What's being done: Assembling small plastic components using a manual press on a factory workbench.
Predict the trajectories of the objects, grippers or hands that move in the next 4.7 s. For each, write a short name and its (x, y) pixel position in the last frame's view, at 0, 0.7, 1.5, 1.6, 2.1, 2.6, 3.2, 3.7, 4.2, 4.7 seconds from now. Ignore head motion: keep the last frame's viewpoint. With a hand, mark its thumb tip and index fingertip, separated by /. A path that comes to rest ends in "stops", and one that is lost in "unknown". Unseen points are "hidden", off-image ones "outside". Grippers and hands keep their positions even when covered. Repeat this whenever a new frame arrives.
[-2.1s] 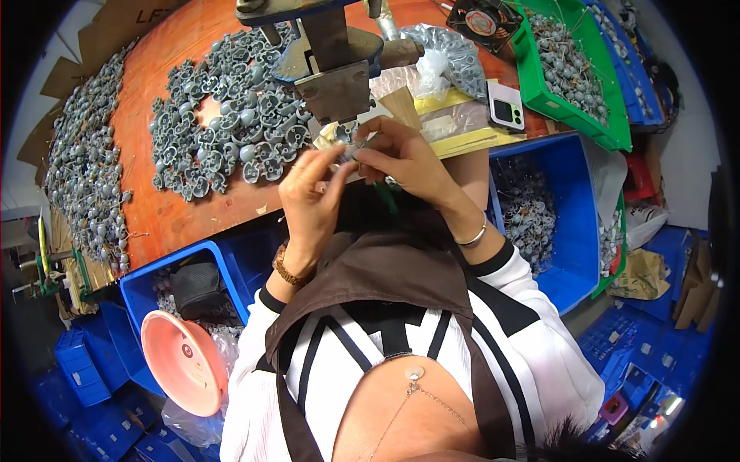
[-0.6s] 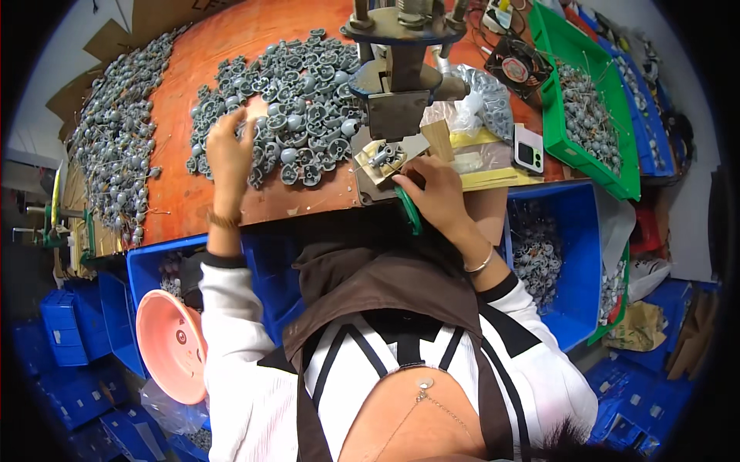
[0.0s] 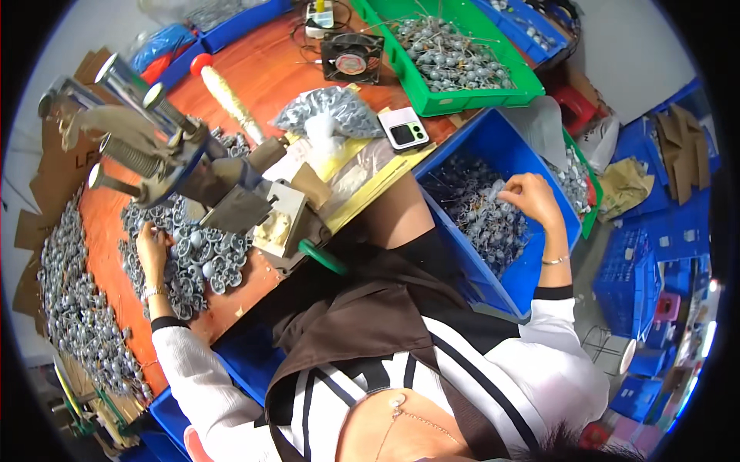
cord with grey ball: hidden hidden (444, 157) (416, 163) (388, 218) (391, 237) (288, 240) (298, 255) (337, 261) (288, 231)
grey plastic shell: (158, 233) (123, 247) (153, 228) (144, 238) (233, 228) (271, 230) stops
small grey plastic insert: hidden hidden hidden hidden hidden (241, 241) (264, 263) (281, 257) (309, 243) (272, 236)
left hand: (161, 232)/(157, 224) (118, 248)/(121, 237) (160, 225)/(150, 219) (150, 230)/(144, 226) (241, 226)/(231, 212) (261, 235)/(245, 222) (250, 263)/(250, 249) (269, 263)/(261, 241) (246, 284)/(248, 266) (276, 248)/(265, 239)
right hand: (501, 181)/(507, 186) (464, 36)/(467, 38) (512, 88)/(494, 72) (500, 113)/(483, 99) (414, 156)/(408, 158) (374, 207)/(377, 214) (300, 239)/(302, 235) (305, 257)/(318, 257) (309, 230)/(310, 232) (287, 237)/(284, 224)

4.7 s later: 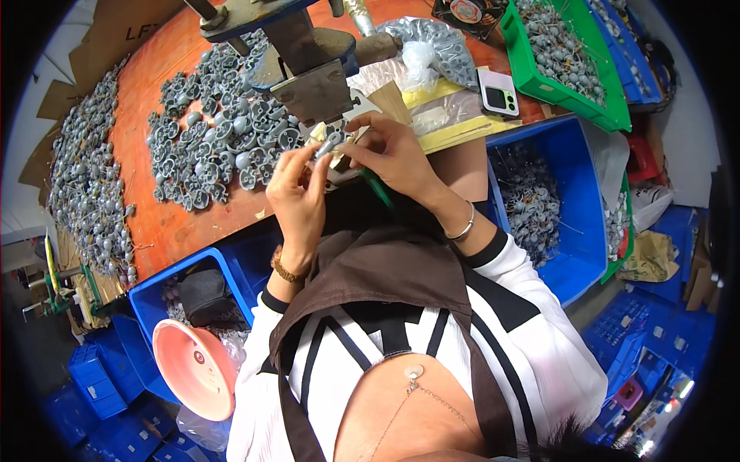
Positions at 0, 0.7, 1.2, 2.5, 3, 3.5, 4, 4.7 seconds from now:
press lever with red knob: (360, 15) (380, 9) (478, 4) (360, 15) stops
cord with grey ball: (350, 144) (380, 164) (358, 151) hidden hidden hidden hidden hidden
small grey plastic insert: (331, 143) (344, 130) (335, 142) hidden hidden hidden hidden hidden
grey plastic shell: hidden hidden hidden (174, 119) (332, 135) (339, 134) stops
cord with grey ball: hidden hidden hidden hidden hidden hidden (489, 172) (353, 159)
small grey plastic insert: hidden hidden hidden hidden hidden hidden (195, 102) (331, 150)
left hand: (330, 157)/(322, 144) (343, 142)/(335, 129) (333, 155)/(318, 136) (162, 125)/(175, 114) (339, 146)/(325, 132) (215, 100)/(216, 83) (201, 96)/(197, 98) (318, 153)/(322, 136)
right hand: (348, 150)/(348, 136) outside (451, 39)/(464, 11) (537, 6)/(532, 2) (510, 14)/(508, 9) unknown

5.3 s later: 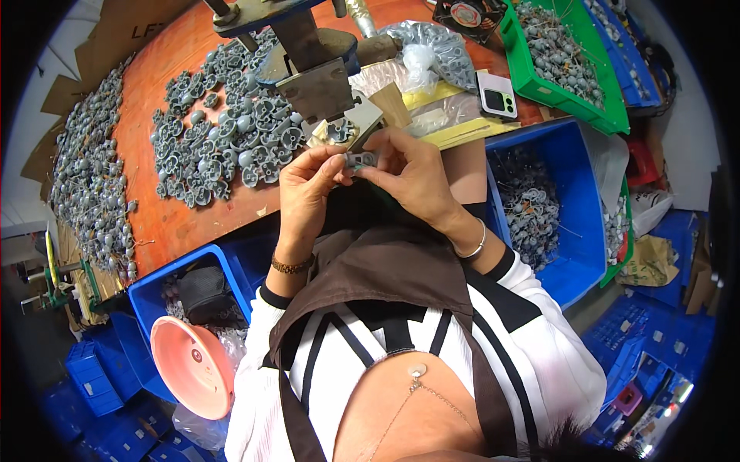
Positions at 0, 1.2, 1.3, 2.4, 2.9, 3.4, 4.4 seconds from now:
press lever with red knob: (360, 16) (360, 16) (360, 16) (459, 179) (364, 18) stops
grey plastic shell: (340, 131) (340, 129) (339, 129) (338, 136) (369, 148) hidden hidden
cord with grey ball: (357, 165) (342, 142) (341, 141) (355, 151) (390, 165) hidden hidden
small grey plastic insert: (361, 161) (334, 136) (333, 136) (334, 138) hidden hidden hidden
grey plastic shell: hidden hidden hidden hidden hidden (200, 88) (339, 131)
left hand: (339, 156)/(344, 145) (334, 144)/(326, 133) (335, 143)/(326, 131) (334, 150)/(327, 131) (210, 99)/(206, 99) (197, 98)/(196, 88) (263, 105)/(256, 94)
right hand: (366, 169)/(376, 157) (347, 150)/(351, 139) (346, 149)/(353, 140) (409, 163)/(443, 129) (387, 152)/(391, 155) (577, 104)/(578, 104) (642, 39)/(634, 21)

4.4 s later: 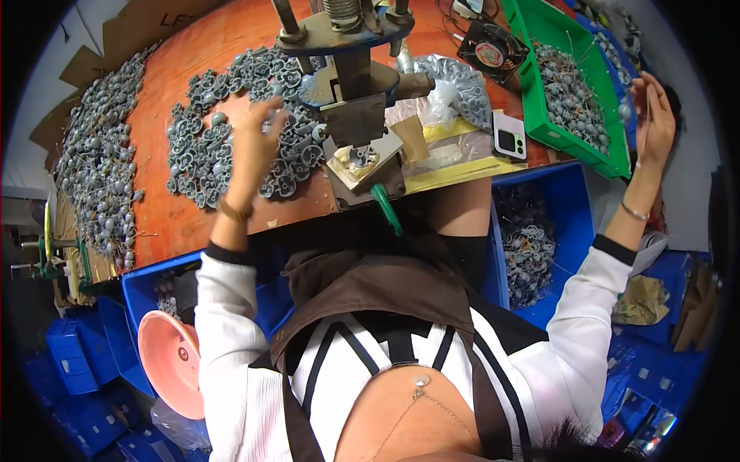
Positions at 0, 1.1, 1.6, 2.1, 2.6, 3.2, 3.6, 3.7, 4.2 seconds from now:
cord with grey ball: (626, 112) (427, 194) (421, 187) (365, 191) (357, 192) (374, 203) (381, 177) (374, 189) (360, 169)
small grey plastic insert: hidden hidden (246, 101) (309, 196) (336, 172) (360, 185) (378, 170) (366, 188) (353, 161)
left hand: (286, 119)/(280, 106) (236, 97)/(242, 93) (245, 101)/(243, 94) (303, 159)/(311, 145) (328, 172)/(335, 153) (369, 206)/(376, 190) (291, 181)/(280, 158) (337, 196)/(328, 169) (355, 168)/(349, 156)
right hand: (652, 87)/(646, 70) (429, 188)/(432, 195) (428, 189)/(425, 189) (375, 198)/(387, 209) (365, 196)/(380, 213) (378, 190)/(372, 207) (386, 173)/(387, 167) (377, 185)/(378, 179) (367, 173)/(375, 170)

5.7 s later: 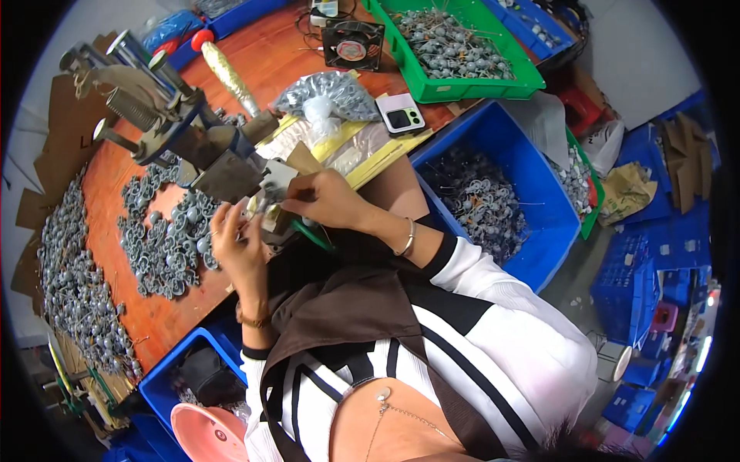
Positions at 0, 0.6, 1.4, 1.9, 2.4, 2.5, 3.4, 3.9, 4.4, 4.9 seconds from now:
grey plastic shell: (254, 208) (236, 224) (268, 204) stops
cord with grey ball: hidden hidden (472, 12) (420, 96) (408, 133) (410, 147) (407, 177) (308, 223) (269, 231) (277, 229)
small grey plastic insert: hidden hidden hidden hidden hidden hidden (200, 128) (177, 217) (244, 221) (260, 223)
left hand: (251, 217)/(239, 204) (236, 231)/(228, 216) (276, 211)/(266, 199) (276, 212)/(268, 198) (282, 206)/(271, 198) (283, 209)/(272, 197) (206, 146)/(208, 138) (165, 203)/(173, 194) (237, 221)/(231, 206) (247, 221)/(247, 209)
right hand: (292, 204)/(298, 198) (448, 56)/(449, 54) outside (458, 37)/(451, 40) (443, 82)/(447, 94) (440, 82)/(445, 96) (423, 133)/(429, 145) (318, 219)/(317, 223) (281, 234)/(293, 243) (286, 234)/(304, 240)

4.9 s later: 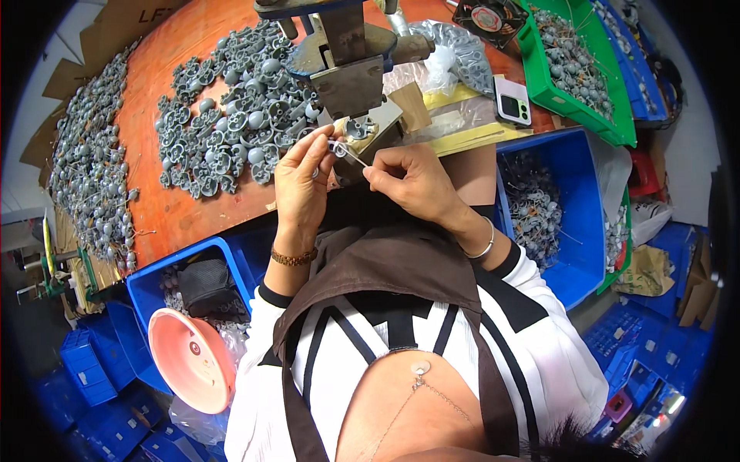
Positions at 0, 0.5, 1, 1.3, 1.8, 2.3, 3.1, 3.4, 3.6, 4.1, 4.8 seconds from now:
press lever with red knob: (397, 20) (397, 20) (397, 20) (397, 20) (397, 20) (397, 20) (397, 20) (395, 11) (423, 13) outside outside
cord with grey ball: (360, 162) (365, 164) (364, 157) (370, 158) (368, 163) (412, 177) (363, 142) (384, 150) (384, 150) (384, 141) hidden
small grey plastic insert: (338, 148) (342, 148) (342, 144) (351, 150) (359, 160) (407, 129) (353, 134) (350, 131) (352, 132) (356, 133) hidden
left hand: (324, 141)/(327, 127) (337, 151)/(322, 115) (340, 154)/(322, 118) (354, 162)/(339, 123) (360, 169)/(359, 143) (289, 157)/(297, 140) (356, 142)/(346, 128) (358, 141)/(349, 128) (355, 142)/(347, 130) (265, 139)/(259, 129) (297, 124)/(287, 113)
right hand: (369, 171)/(384, 185) (378, 173)/(394, 188) (375, 164)/(385, 169) (376, 163)/(385, 170) (379, 165)/(390, 170) (400, 132)/(396, 135) (369, 145)/(379, 140) outside outside (391, 136)/(398, 122) (602, 153)/(601, 157)

